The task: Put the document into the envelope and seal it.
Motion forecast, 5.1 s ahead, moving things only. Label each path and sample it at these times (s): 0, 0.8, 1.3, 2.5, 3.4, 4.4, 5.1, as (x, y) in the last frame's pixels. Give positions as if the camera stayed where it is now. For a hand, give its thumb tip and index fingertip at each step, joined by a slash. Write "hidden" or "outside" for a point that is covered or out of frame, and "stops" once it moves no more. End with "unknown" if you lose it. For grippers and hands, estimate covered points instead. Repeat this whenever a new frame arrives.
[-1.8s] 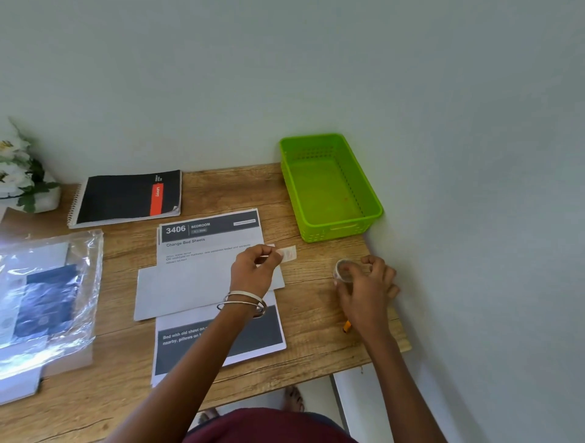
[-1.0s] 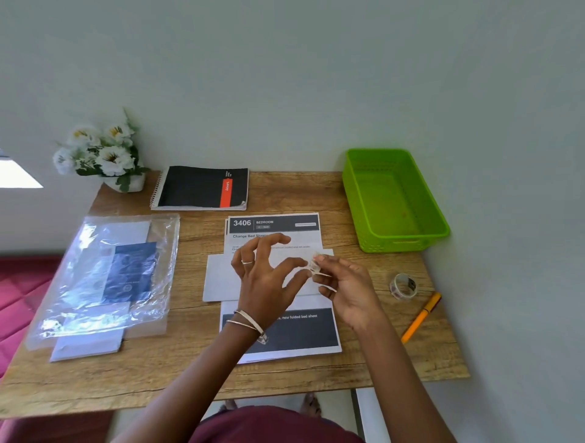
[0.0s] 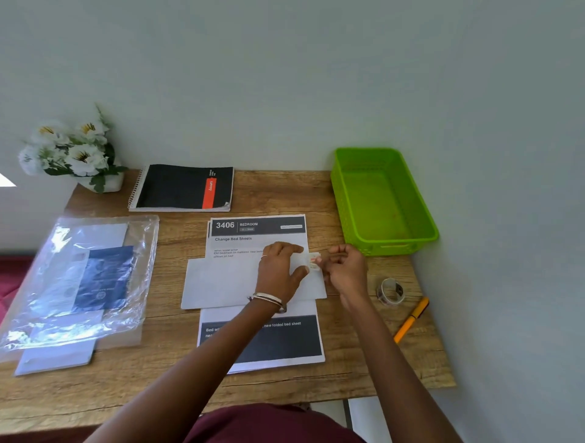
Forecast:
left hand: (305, 266)/(300, 250) (306, 268)/(300, 254) (305, 265)/(306, 254) (307, 266)/(304, 257) (309, 269)/(302, 254) (304, 271)/(305, 259) (222, 267)/(208, 252)
right hand: (316, 258)/(329, 253) (307, 261)/(326, 253) (306, 262)/(324, 254) (303, 258)/(323, 260) (297, 258)/(321, 253) (312, 258)/(321, 260) (318, 263)/(324, 269)

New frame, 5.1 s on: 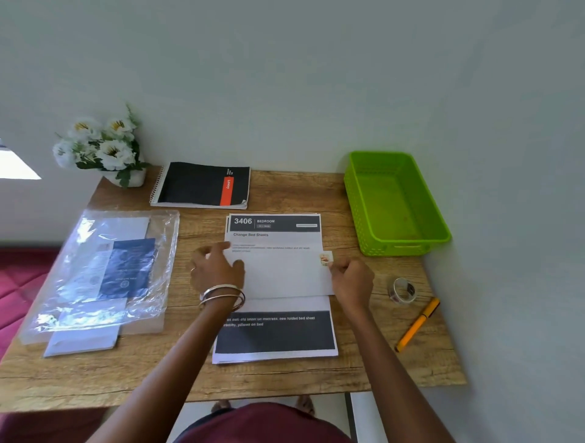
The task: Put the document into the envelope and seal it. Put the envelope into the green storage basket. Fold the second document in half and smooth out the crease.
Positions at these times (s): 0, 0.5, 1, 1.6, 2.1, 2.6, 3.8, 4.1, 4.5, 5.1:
white envelope: (272, 274) (272, 268) (340, 223) (401, 217) (393, 213) stops
small stamp sticker: (325, 259) (329, 256) (381, 247) (445, 235) (427, 234) stops
printed document headed 3406: (274, 304) (274, 304) (274, 304) (274, 304) (274, 304) (274, 304) (276, 285) (277, 281) (275, 282) (272, 292)
left hand: (240, 261)/(227, 247) (216, 260)/(207, 253) (269, 171)/(274, 171) (340, 208)/(346, 207) (318, 225)/(325, 224) (254, 248)/(254, 242) (238, 252)/(231, 245) (237, 251)/(235, 237) (230, 245)/(229, 235) (235, 248)/(231, 246)
right hand: (333, 261)/(338, 267) (329, 263)/(336, 268) (411, 239)/(405, 236) (441, 231)/(429, 237) (444, 232)/(448, 233) (337, 260)/(335, 261) (316, 266)/(318, 267) (318, 259)/(322, 249) (324, 251)/(324, 242) (314, 248)/(316, 241)

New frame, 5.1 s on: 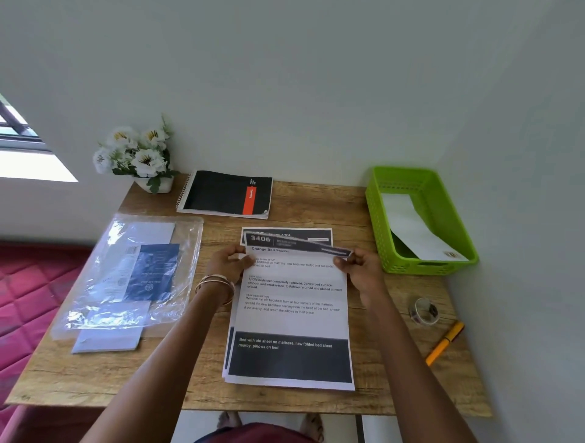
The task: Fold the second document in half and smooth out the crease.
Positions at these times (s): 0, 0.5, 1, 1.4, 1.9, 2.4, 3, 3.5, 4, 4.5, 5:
printed document headed 3406: (292, 306) (291, 311) (291, 312) (291, 309) (294, 310) (294, 303) (293, 284) (292, 282) (290, 278) (292, 284) (291, 283)
left hand: (255, 258)/(251, 256) (256, 267)/(255, 262) (263, 275)/(255, 256) (264, 277)/(255, 260) (271, 296)/(267, 274) (273, 292)/(268, 269) (260, 271)/(258, 272) (264, 305)/(257, 267) (263, 309)/(264, 274) (266, 322)/(272, 284) (270, 323)/(272, 284)
right hand: (334, 262)/(336, 255) (323, 269)/(316, 261) (308, 278)/(316, 255) (330, 281)/(337, 259) (351, 304)/(351, 301) (353, 320)/(354, 311) (350, 297)/(358, 304) (342, 290)/(350, 306) (279, 316)/(287, 295) (345, 318)/(341, 298) (348, 321)/(343, 305)

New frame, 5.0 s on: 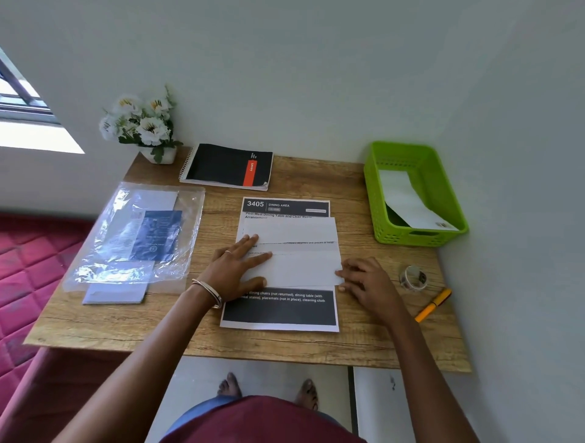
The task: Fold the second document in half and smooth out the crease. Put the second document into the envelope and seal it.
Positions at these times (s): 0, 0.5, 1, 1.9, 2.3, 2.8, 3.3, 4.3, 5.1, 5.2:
printed document headed 3406: (289, 252) (290, 252) (293, 243) (300, 235) (292, 242) (291, 243) (293, 240) (325, 233) stops
white envelope with yellow flap strip: hidden hidden hidden hidden hidden hidden hidden (122, 280) (51, 268) (26, 256)
left hand: (267, 281)/(269, 249) (268, 282)/(269, 250) (264, 262)/(261, 246) (258, 244)/(264, 229) (257, 242)/(263, 227) (255, 241)/(257, 222) (211, 241)/(212, 231) (107, 291)/(91, 296) outside/(7, 236) outside
right hand: (341, 285)/(337, 271) (333, 262)/(340, 272) (343, 248)/(347, 243) (273, 246)/(274, 222) (323, 240)/(329, 219) (325, 252)/(330, 243) (302, 245)/(302, 239) (152, 283)/(157, 265) (158, 279)/(158, 264) (157, 281)/(158, 264)

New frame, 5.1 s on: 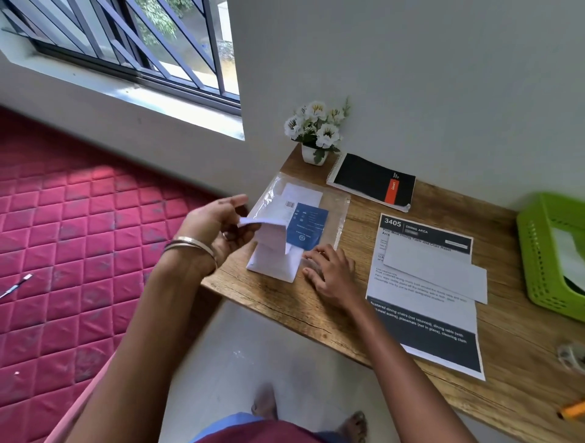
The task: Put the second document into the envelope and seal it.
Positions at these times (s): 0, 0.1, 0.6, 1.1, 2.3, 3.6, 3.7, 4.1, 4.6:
white envelope with yellow flap strip: (269, 234) (266, 220) (364, 171) (440, 256) (459, 276) (439, 276) (441, 274) (445, 268) (414, 267)
left hand: (237, 221)/(249, 200) (230, 197)/(244, 180) (294, 164)/(316, 150) (440, 265)/(450, 240) (501, 319)/(498, 245) (426, 303)/(443, 250) (435, 302)/(453, 243) (448, 295)/(464, 238) (442, 303)/(461, 249)
right hand: (305, 266)/(305, 253) (305, 267)/(305, 253) (351, 242)/(339, 239) (473, 248)/(466, 230) (519, 287)/(528, 266) (495, 287)/(498, 285) (493, 285)/(499, 283) (509, 266)/(536, 256) (503, 270)/(499, 298)

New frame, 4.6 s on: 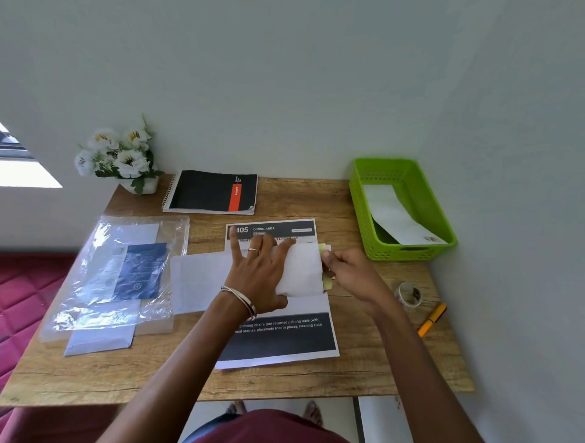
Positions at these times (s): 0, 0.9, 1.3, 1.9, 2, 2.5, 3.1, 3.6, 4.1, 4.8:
printed document headed 3406: (315, 252) (315, 252) (315, 252) (295, 262) (293, 262) (288, 266) (344, 228) (335, 237) (330, 244) (337, 252)
white envelope with yellow flap strip: (247, 277) (262, 282) (256, 280) (226, 264) (224, 262) (218, 258) (231, 253) (232, 255) (231, 258) (236, 266)
left hand: (286, 299)/(286, 242) (289, 309)/(289, 247) (286, 310)/(292, 254) (243, 285)/(233, 237) (240, 284)/(229, 236) (234, 282)/(221, 232) (246, 277)/(232, 229) (249, 277)/(234, 228) (249, 283)/(233, 230) (251, 294)/(240, 239)
right hand: (319, 251)/(326, 276) (311, 264)/(303, 264) (304, 266)/(295, 264) (316, 250)/(327, 260) (301, 254)/(326, 261) (316, 258)/(326, 261) (394, 232)/(399, 224) (388, 238)/(390, 230) (380, 239)/(381, 226) (378, 237)/(379, 224)

